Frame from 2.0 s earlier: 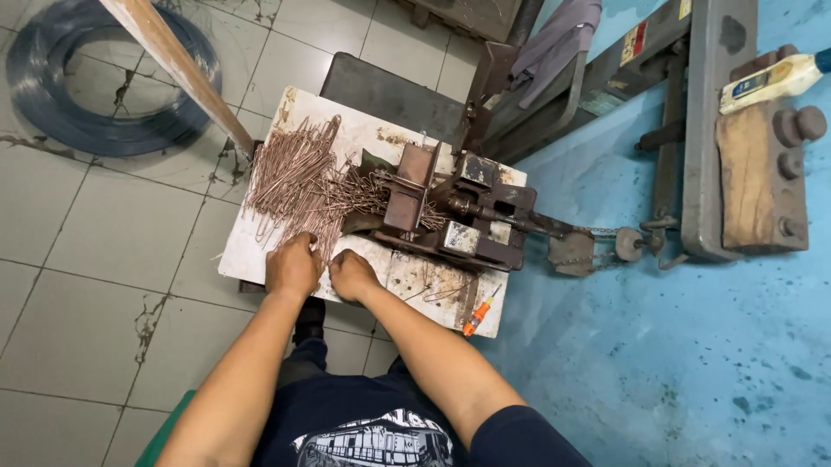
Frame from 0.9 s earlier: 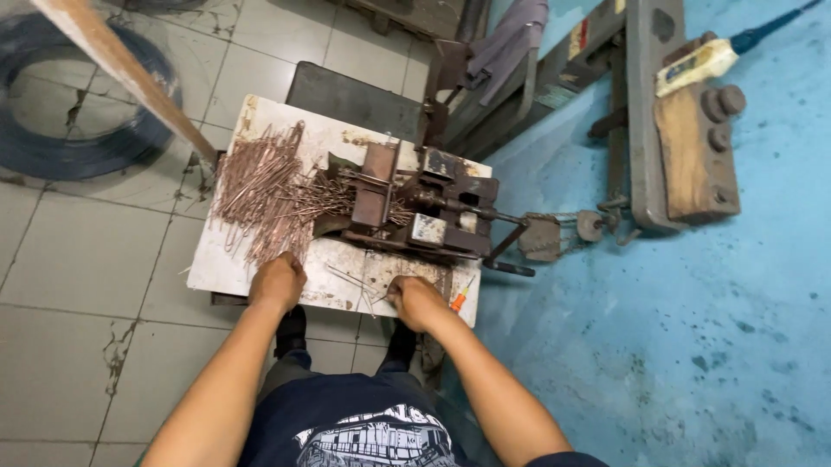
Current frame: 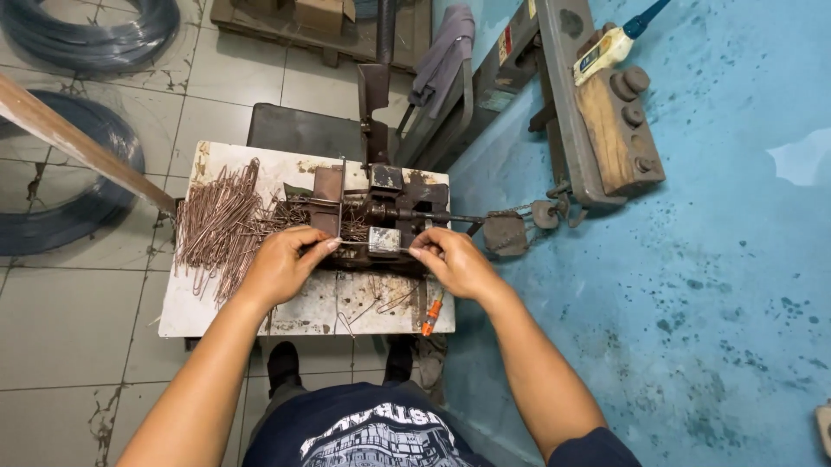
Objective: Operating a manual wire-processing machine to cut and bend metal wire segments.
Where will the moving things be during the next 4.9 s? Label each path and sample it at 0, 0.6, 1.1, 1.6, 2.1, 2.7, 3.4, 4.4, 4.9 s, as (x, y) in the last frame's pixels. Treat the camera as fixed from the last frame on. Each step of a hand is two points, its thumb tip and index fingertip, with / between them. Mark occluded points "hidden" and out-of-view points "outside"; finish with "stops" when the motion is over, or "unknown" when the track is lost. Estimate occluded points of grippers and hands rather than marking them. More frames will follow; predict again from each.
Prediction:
black-handled clamp lever: (380, 67) (380, 67) (380, 67) (380, 67) (380, 67) (380, 67) (380, 78) (390, 252) (388, 254)
metal crank handle: (473, 230) (473, 230) (473, 230) (473, 230) (460, 235) (453, 233) (452, 237) (481, 241) (452, 197)
copper-colored looped wire segment: (370, 245) (360, 206) (357, 215) (347, 217) hidden hidden hidden hidden hidden
left hand: (330, 247)/(331, 248) (349, 232)/(344, 204) (353, 226)/(349, 209) (341, 218)/(349, 212) (339, 221)/(346, 208) (340, 230)/(355, 197) outside (421, 293)/(408, 293) (419, 291)/(405, 296)
right hand: (416, 256)/(415, 250) (398, 217)/(399, 215) (383, 226)/(385, 225) (423, 250)/(413, 241) (451, 242)/(452, 243) (451, 259)/(455, 251) (430, 285)/(439, 244) (509, 280)/(500, 260) (455, 190)/(451, 178)

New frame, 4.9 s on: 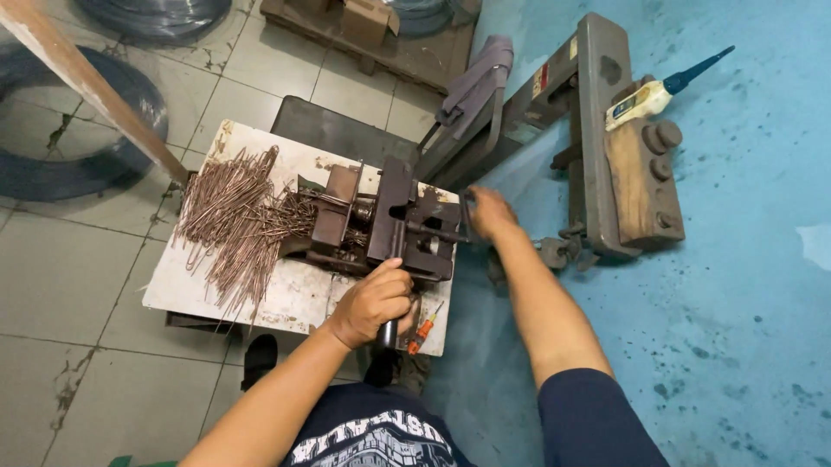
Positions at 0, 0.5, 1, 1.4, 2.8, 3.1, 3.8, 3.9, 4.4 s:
black-handled clamp lever: (393, 263) (395, 264) (399, 264) (397, 259) (399, 259) (400, 263) (408, 248) (414, 219) (434, 132)
metal crank handle: (466, 218) (484, 275) (471, 243) (494, 224) (462, 275) (498, 228) (462, 263) (458, 259) (469, 284)
left hand: (419, 307)/(403, 309) (418, 309)/(402, 311) (421, 312)/(404, 312) (421, 308)/(405, 310) (423, 312)/(407, 310) (423, 313)/(406, 310) (433, 304)/(413, 304) (436, 278)/(419, 283) (467, 103)/(438, 108)
right hand: (470, 212)/(468, 199) (509, 322)/(503, 303) (461, 246)/(465, 247) (535, 244)/(533, 226) (456, 331)/(464, 322) (534, 246)/(532, 239) (436, 295)/(439, 289) (429, 301)/(433, 296) (441, 311)/(475, 330)

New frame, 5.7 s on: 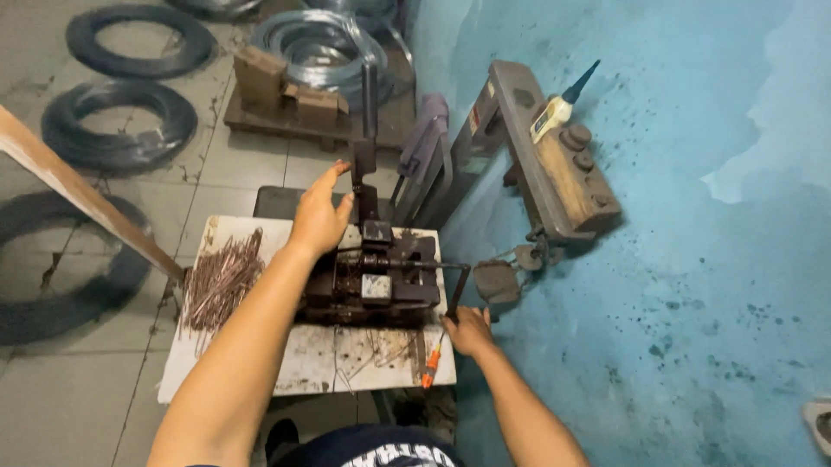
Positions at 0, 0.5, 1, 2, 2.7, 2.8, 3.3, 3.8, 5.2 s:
left hand: (347, 195)/(346, 162) (291, 257)/(295, 247) (310, 262)/(311, 253) (253, 315)/(247, 307) (246, 339)/(249, 335) (244, 338)/(250, 328) (261, 336)/(258, 339) (252, 320)/(248, 322) (268, 270)/(269, 265)
right hand: (441, 314)/(455, 310) (442, 317)/(450, 315) (445, 318)/(451, 315) (427, 330)/(444, 309) (379, 375)/(382, 362) (380, 374)/(383, 361) (388, 383)/(391, 372) (386, 375)/(387, 364) (361, 311)/(361, 307)

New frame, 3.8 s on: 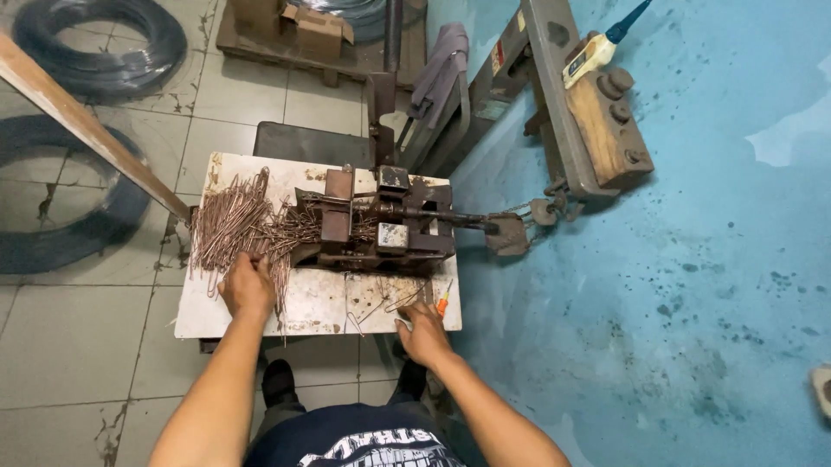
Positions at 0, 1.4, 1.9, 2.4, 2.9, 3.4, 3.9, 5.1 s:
black-handled clamp lever: (387, 75) (387, 75) (387, 75) (387, 75) (387, 75) (387, 75) (387, 75) (406, 104)
metal crank handle: (486, 226) (486, 226) (486, 226) (486, 226) (486, 226) (465, 229) (463, 227) (462, 234)
copper-colored looped wire segment: hidden (335, 233) (386, 203) (382, 213) (365, 209) hidden hidden hidden
left hand: (266, 265)/(261, 267) (286, 217)/(286, 211) (354, 218)/(355, 199) (368, 222)/(361, 209) (352, 214)/(357, 212) (352, 220)/(357, 205) (354, 229)/(365, 195) (462, 58)/(430, 85)
right hand: (398, 324)/(399, 313) (382, 263)/(381, 258) (422, 206)/(421, 203) (405, 224)/(406, 221) (434, 249)/(430, 234) (460, 240)/(468, 242) (459, 241)/(460, 228) (446, 286)/(454, 254)

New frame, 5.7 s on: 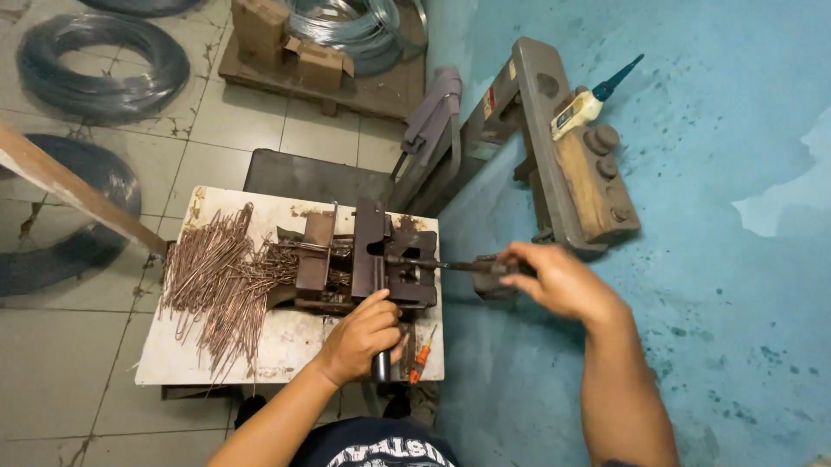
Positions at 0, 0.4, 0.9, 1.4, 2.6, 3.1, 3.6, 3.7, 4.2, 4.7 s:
metal crank handle: (470, 267) (441, 246) (466, 274) (443, 278) (468, 246) (443, 297) (465, 226) (459, 225) (445, 269) (452, 299)
right hand: (503, 280)/(499, 259) (446, 261)/(441, 235) (504, 303)/(500, 280) (440, 310)/(445, 302) (504, 240)/(501, 231) (440, 338)/(441, 328) (485, 206)/(488, 193) (471, 199)/(475, 184) (445, 281)/(442, 280) (430, 335)/(455, 353)

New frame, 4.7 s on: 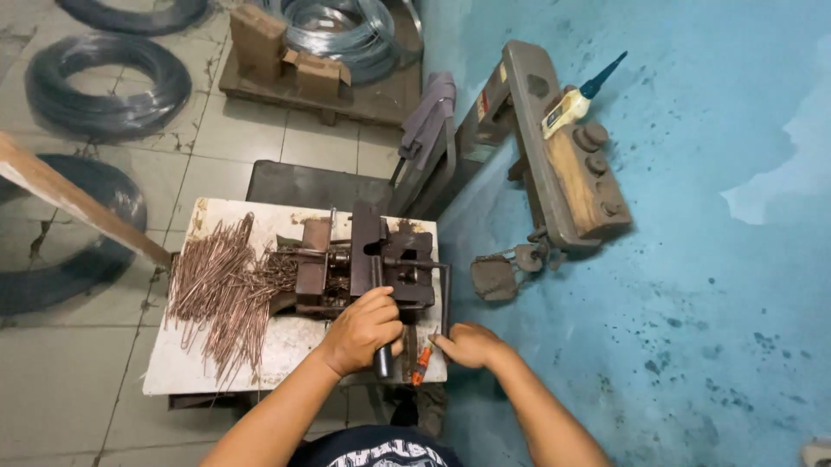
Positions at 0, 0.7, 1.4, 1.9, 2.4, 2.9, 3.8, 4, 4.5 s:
black-handled clamp lever: (378, 287) (372, 146) (360, 133) stops
metal crank handle: (447, 301) (478, 315) (461, 307) (452, 313) (451, 313) (420, 306) (428, 274) stops
left hand: (413, 332)/(394, 333) (395, 112)/(376, 108) (350, 213)/(351, 183) (323, 267)/(335, 263) (332, 279)/(334, 264) (268, 269)/(267, 255) (225, 338)/(224, 336) (227, 332)/(225, 332) (216, 311)/(191, 308)
right hand: (428, 338)/(454, 355) (461, 338)/(482, 351) (442, 331)/(454, 338) (443, 335)/(450, 339) (442, 337)/(453, 339) (414, 340)/(425, 323) (259, 397)/(269, 391) (263, 390)/(271, 384) (254, 352)/(252, 338)

